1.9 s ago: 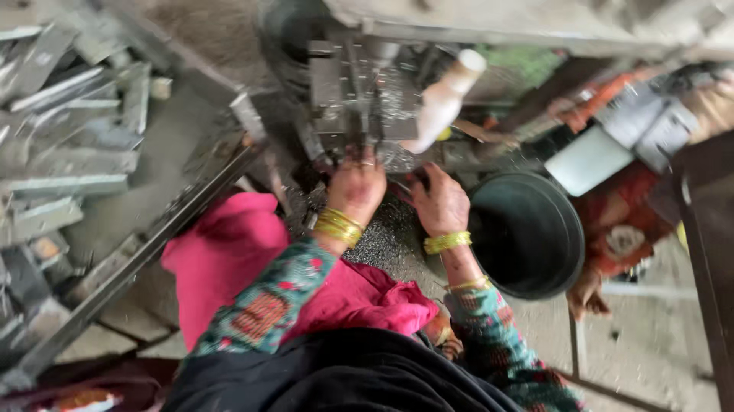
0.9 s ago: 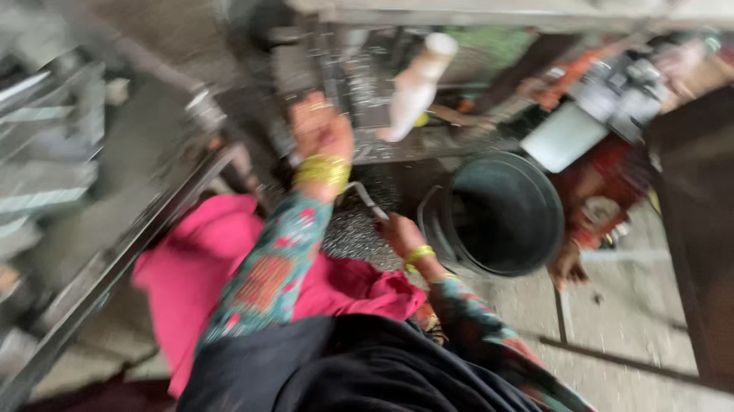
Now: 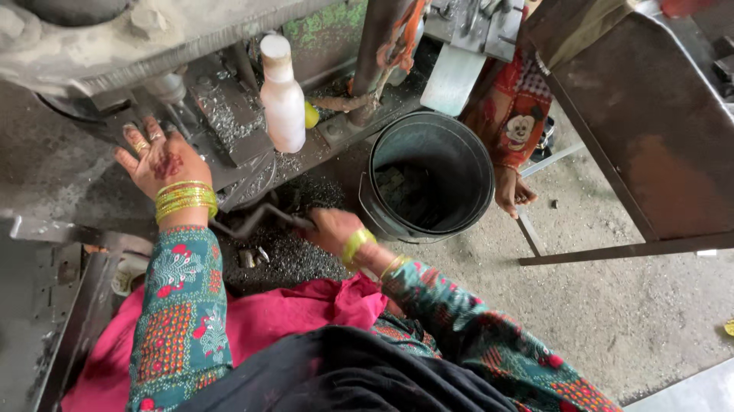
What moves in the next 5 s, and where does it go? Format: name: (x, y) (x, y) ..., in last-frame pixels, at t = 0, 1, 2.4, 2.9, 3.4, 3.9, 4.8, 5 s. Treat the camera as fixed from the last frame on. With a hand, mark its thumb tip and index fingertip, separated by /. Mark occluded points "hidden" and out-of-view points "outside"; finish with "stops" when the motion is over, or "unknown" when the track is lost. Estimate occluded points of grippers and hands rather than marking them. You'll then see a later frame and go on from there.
bent metal lever with black grip: (287, 219) (298, 222) (284, 222) (294, 223) (291, 217) (288, 211) (314, 229) (306, 208)
steel hinge with holes: (155, 114) (165, 124) (180, 153) (206, 132) (175, 130) (181, 143) (189, 148) (184, 134)
left hand: (180, 152)/(172, 138) (182, 144)/(170, 137) (216, 192)/(196, 172) (240, 150)/(236, 148) (241, 187)/(229, 183) (238, 197)/(216, 179) (225, 189)/(216, 172) (219, 169)/(202, 160)
right hand: (304, 238)/(321, 230) (306, 237)/(321, 231) (286, 205)/(290, 184) (283, 196)/(291, 186) (288, 204)/(291, 192) (294, 207)/(297, 190) (322, 236)/(334, 231) (323, 224)/(331, 211)

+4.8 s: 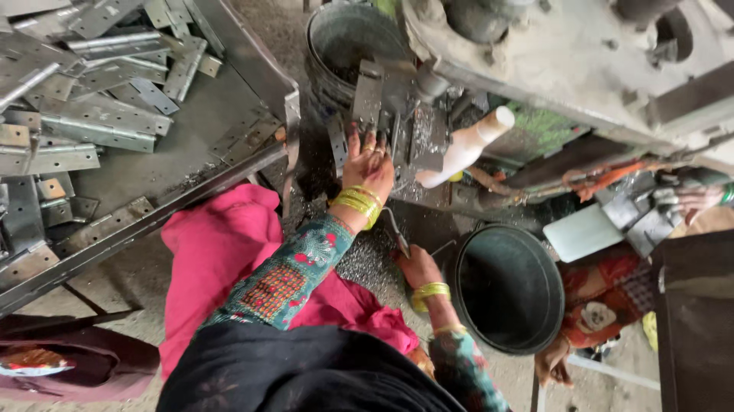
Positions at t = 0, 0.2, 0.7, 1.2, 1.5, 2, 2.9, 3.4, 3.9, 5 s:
bent metal lever with black grip: (399, 238) (410, 219) (409, 217) (409, 219) (400, 231) (414, 216) (412, 209) (406, 211) (407, 212) (401, 225)
steel hinge with holes: (387, 118) (393, 107) (394, 90) (389, 82) (382, 63) hidden hidden hidden hidden hidden
dark steel hinge with holes: (243, 137) (243, 137) (243, 137) (243, 137) (243, 137) (242, 121) (232, 127) (370, 128) (381, 111) (385, 89)
left hand: (384, 161)/(385, 146) (392, 145)/(384, 131) (397, 128)/(388, 117) (389, 115)/(385, 89) (391, 109)/(384, 88) (253, 138)/(251, 139) (225, 131)/(224, 120) (381, 170)/(386, 150) (389, 160)/(389, 156) (387, 135)/(381, 133)
right hand: (401, 248)/(411, 251) (413, 240)/(424, 235) (411, 239)/(419, 242) (411, 237)/(419, 241) (396, 245)/(408, 249) (429, 194)/(443, 192) (425, 195)/(435, 194) (418, 197)/(428, 194) (416, 205)/(429, 193) (401, 236)/(410, 237)

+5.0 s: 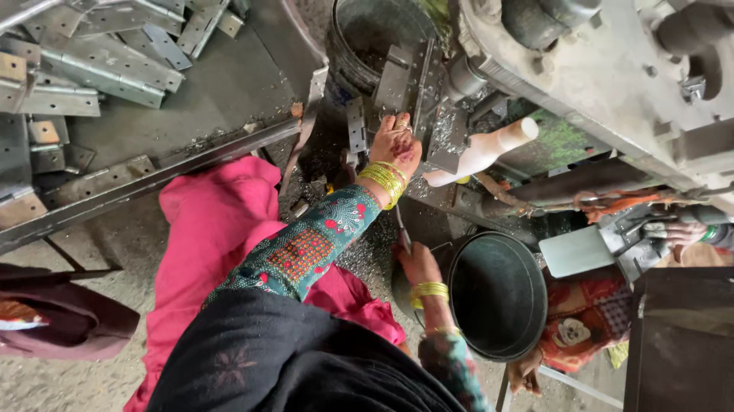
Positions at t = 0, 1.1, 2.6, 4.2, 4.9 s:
bent metal lever with black grip: (404, 235) (408, 222) (415, 229) (415, 220) (396, 245)
dark steel hinge with holes: (417, 97) (414, 82) (408, 110) (413, 104) (418, 95)
left hand: (409, 143)/(402, 140) (409, 118)/(411, 96) (399, 155)/(398, 130) (423, 143)/(435, 135) (417, 135)/(415, 127)
right hand: (403, 246)/(411, 248) (409, 248)/(419, 249) (432, 224)/(445, 219) (414, 238)/(427, 242) (394, 255)/(403, 256)

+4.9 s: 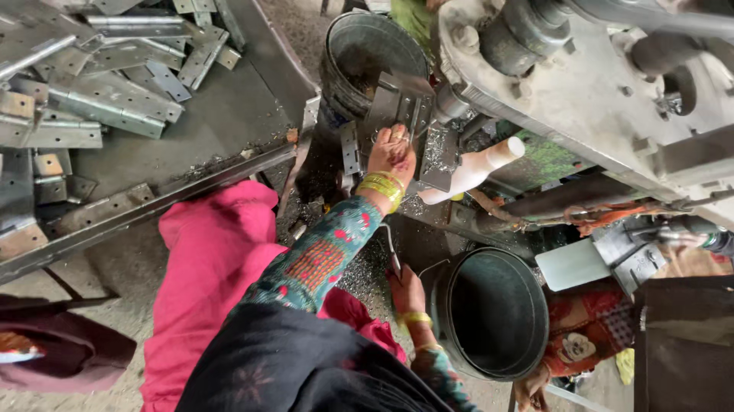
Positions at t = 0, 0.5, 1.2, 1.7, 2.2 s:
bent metal lever with black grip: (393, 259) (396, 261) (414, 232) (419, 214) (409, 211)
steel hinge with holes: (203, 56) (203, 56) (203, 56) (249, 108) (232, 89)
left hand: (409, 153)/(407, 145) (406, 134)/(407, 120) (219, 100)/(218, 101) (223, 102)/(223, 98) (219, 112)/(215, 94)
right hand: (391, 269)/(400, 270) (392, 272)/(404, 276) (436, 221)/(452, 219) (437, 201)/(452, 196) (427, 211)/(437, 201)

